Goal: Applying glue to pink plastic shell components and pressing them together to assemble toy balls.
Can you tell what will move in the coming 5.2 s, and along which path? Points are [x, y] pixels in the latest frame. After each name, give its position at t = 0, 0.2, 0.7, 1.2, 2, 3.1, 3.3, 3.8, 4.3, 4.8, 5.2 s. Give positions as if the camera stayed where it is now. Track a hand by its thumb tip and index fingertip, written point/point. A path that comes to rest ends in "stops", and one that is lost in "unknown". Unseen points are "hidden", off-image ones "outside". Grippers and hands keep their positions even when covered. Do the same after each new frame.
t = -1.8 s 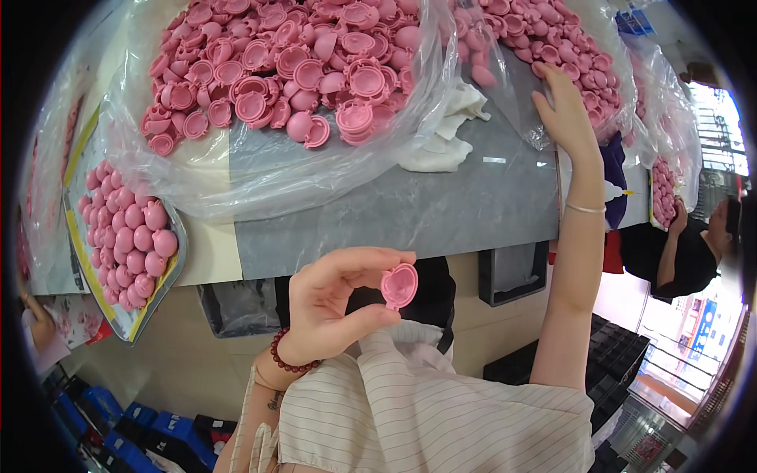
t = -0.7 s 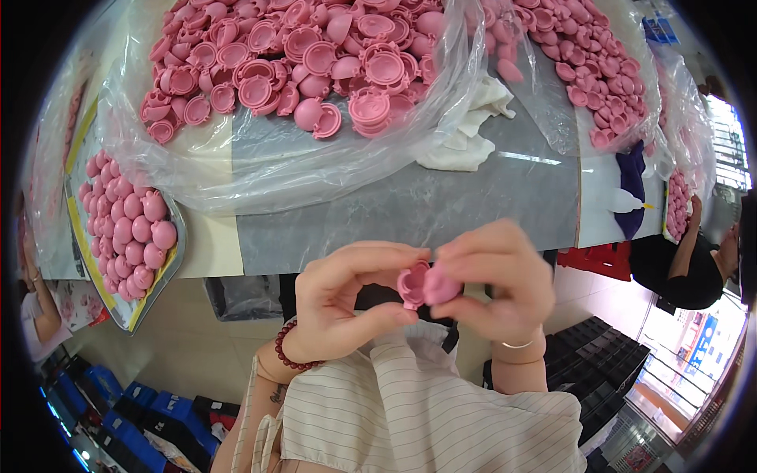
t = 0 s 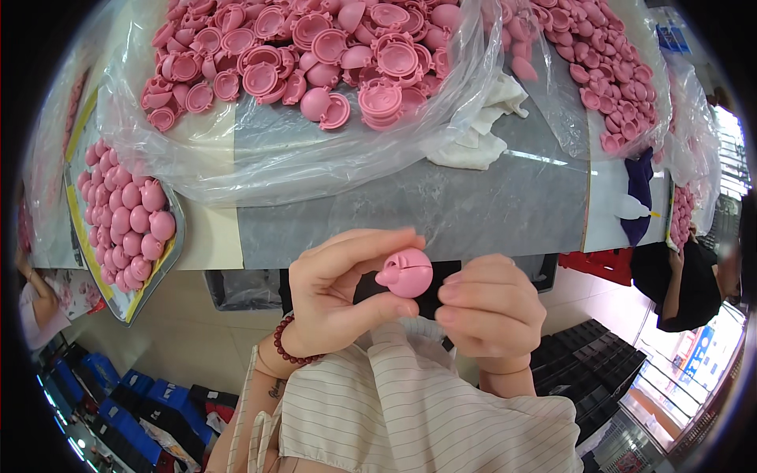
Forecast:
translucent glue bottle with yellow nozzle: [632, 208] [632, 208] [634, 203] [636, 224] [577, 221] [565, 227] [562, 226] [548, 289] [530, 358] [531, 352] [538, 345]
pink plastic half shell: [409, 281] [408, 292] [379, 287] [385, 288] [122, 218] hidden hidden hidden hidden hidden hidden
small pink shell cap: [405, 265] [402, 279] [369, 264] hidden hidden hidden hidden hidden hidden hidden hidden
pink plastic half shell: [315, 103] [315, 103] [315, 103] [315, 103] [315, 103] [326, 120] [328, 125] [423, 271] [432, 273] [436, 280] [434, 283]
left hand: [417, 317]/[410, 240] [413, 333]/[401, 256] [353, 305]/[391, 253] [365, 315]/[398, 240] [131, 221]/[112, 197] [330, 141]/[318, 109] [332, 139]/[324, 103] [409, 322]/[416, 232] [416, 306]/[420, 238] [423, 312]/[422, 242] [417, 313]/[425, 248]
right hand: [440, 308]/[446, 307] [501, 280]/[513, 280] [624, 206]/[646, 212] [635, 212]/[636, 204] [585, 222]/[575, 191] [568, 229]/[564, 198] [565, 228]/[562, 197] [544, 323]/[557, 248] [519, 420]/[504, 312] [493, 405]/[514, 312] [530, 396]/[524, 317]

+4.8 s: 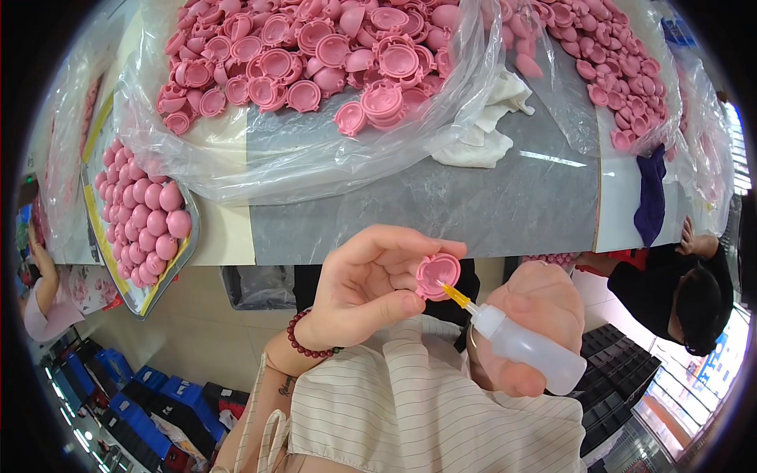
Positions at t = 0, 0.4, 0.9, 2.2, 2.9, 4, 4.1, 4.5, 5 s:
translucent glue bottle with yellow nozzle: [528, 348] [535, 341] [529, 336] [635, 190] stops
pink plastic half shell: [438, 276] [436, 278] [431, 272] [410, 315] [400, 282] [428, 276] [427, 281] [426, 300] [422, 303]
small pink shell cap: hidden hidden hidden [599, 90] [501, 196] [424, 260] [421, 265] [418, 289] [415, 292]
left hand: [424, 307]/[425, 239] [420, 308]/[428, 244] [423, 301]/[419, 255] [395, 358]/[392, 287] [391, 330]/[381, 254] [430, 319]/[428, 245] [430, 336]/[427, 251] [428, 328]/[420, 275] [423, 329]/[413, 282]
right hand: [490, 402]/[512, 308] [529, 395]/[523, 312] [518, 392]/[516, 303] [596, 104]/[600, 84] [508, 215]/[513, 185] [432, 298]/[432, 292] [429, 313]/[437, 304] [405, 358]/[424, 230] [396, 357]/[409, 251]

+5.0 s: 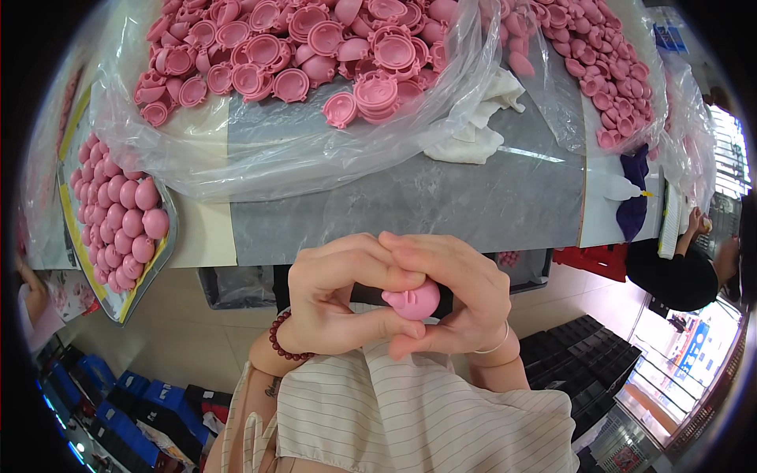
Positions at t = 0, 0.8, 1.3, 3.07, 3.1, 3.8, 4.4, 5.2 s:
translucent glue bottle with yellow nozzle: [621, 189] [621, 189] [621, 189] [623, 184] [623, 183] [570, 298] [527, 366] [531, 355]
pink plastic half shell: [415, 303] [416, 321] [115, 216] hidden hidden hidden hidden hidden
small pink shell cap: [408, 292] [408, 308] hidden hidden hidden hidden hidden hidden
pink plastic half shell: [341, 109] [341, 109] [341, 109] [314, 175] [316, 187] [430, 299] [434, 285] [438, 290]
left hand: [417, 329]/[407, 282] [389, 295]/[438, 288] [126, 208]/[108, 195] [333, 204]/[318, 168] [337, 217]/[319, 182] [413, 333]/[433, 303] [415, 323]/[423, 237] [421, 325]/[426, 252]
right hand: [390, 359]/[402, 249] [397, 348]/[413, 298] [486, 300]/[504, 219] [617, 182]/[622, 178] [618, 181]/[622, 176] [577, 346]/[585, 258] [502, 431]/[505, 331] [531, 423]/[521, 317]

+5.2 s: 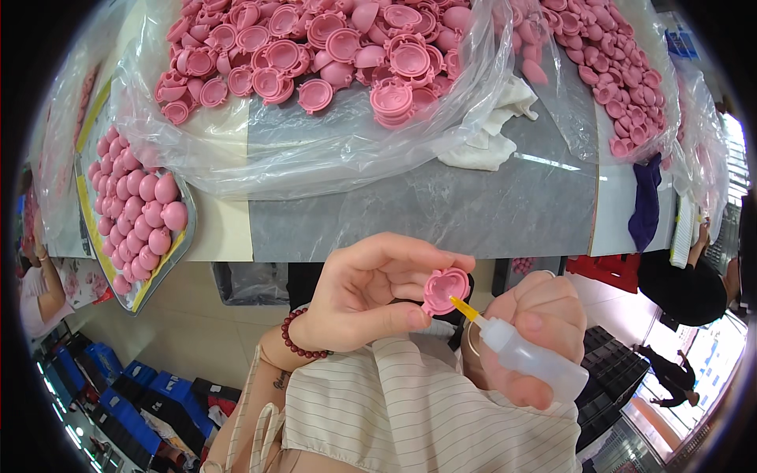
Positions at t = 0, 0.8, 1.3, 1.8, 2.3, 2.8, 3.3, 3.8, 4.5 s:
translucent glue bottle with yellow nozzle: [533, 358] [599, 285] [621, 252] [627, 206] [634, 208] stops
pink plastic half shell: [446, 291] [445, 294] [428, 278] [397, 298] [369, 303] [378, 296] [397, 285] [431, 288] [424, 285]
small pink shell cap: hidden hidden hidden hidden hidden [544, 161] [516, 210] [449, 287] [417, 273]
left hand: [429, 325]/[436, 255] [430, 331]/[437, 265] [411, 301]/[419, 279] [373, 315]/[381, 263] [332, 323]/[359, 253] [342, 321]/[364, 245] [377, 316]/[380, 240] [429, 316]/[433, 259] [432, 327]/[428, 241]

